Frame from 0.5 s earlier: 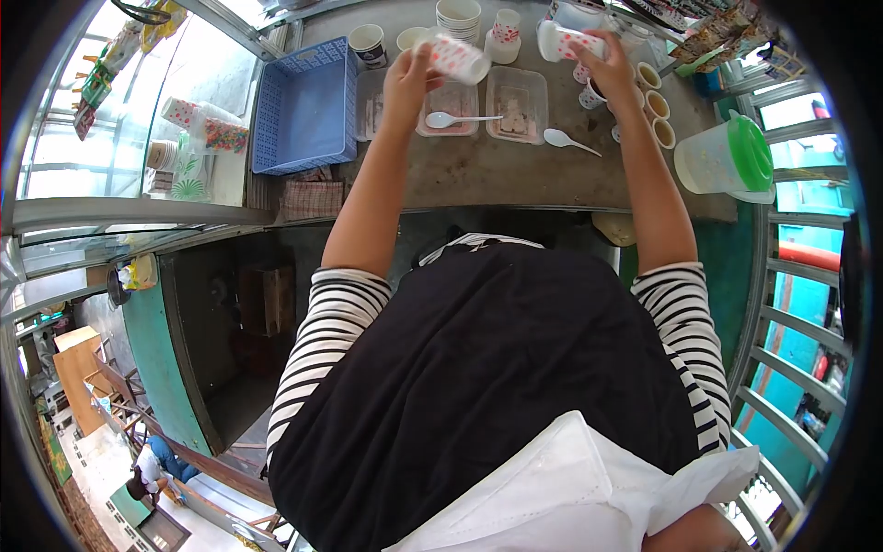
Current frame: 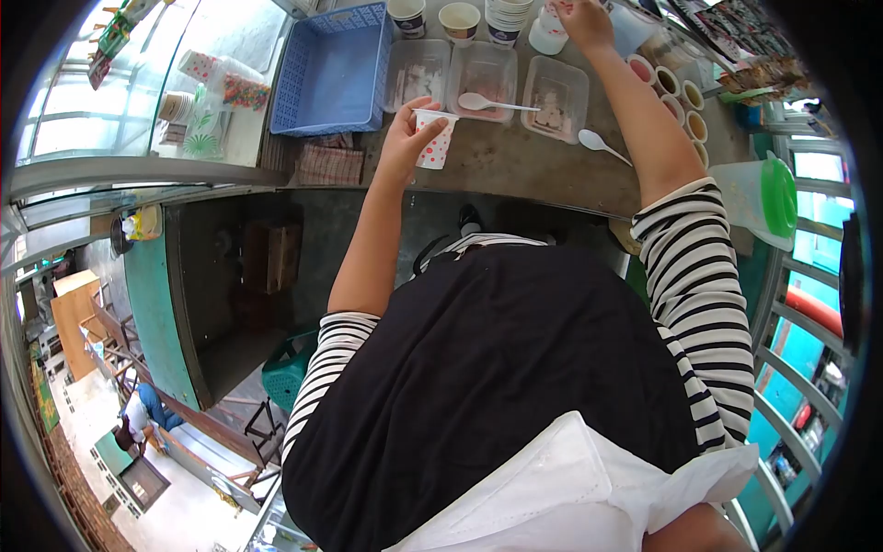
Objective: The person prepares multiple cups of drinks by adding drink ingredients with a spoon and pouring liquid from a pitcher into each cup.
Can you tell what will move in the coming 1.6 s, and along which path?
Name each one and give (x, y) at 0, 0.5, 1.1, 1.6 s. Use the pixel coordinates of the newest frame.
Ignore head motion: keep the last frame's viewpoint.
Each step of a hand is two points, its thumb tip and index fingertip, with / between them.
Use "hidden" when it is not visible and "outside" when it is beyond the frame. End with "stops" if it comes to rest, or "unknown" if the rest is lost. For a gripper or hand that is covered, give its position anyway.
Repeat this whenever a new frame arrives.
white plastic cup with red dots: (433, 139) (446, 158) (455, 149) (448, 155)
white plastic spoon: (602, 145) (602, 145) (594, 124) (560, 93)
left hand: (442, 119)/(428, 98) (460, 148)/(442, 123) (473, 147)/(457, 119) (465, 155)/(453, 135)
right hand: (556, 6)/outside (607, 138)/(603, 120) (607, 141)/(606, 133) (580, 103)/(577, 96)

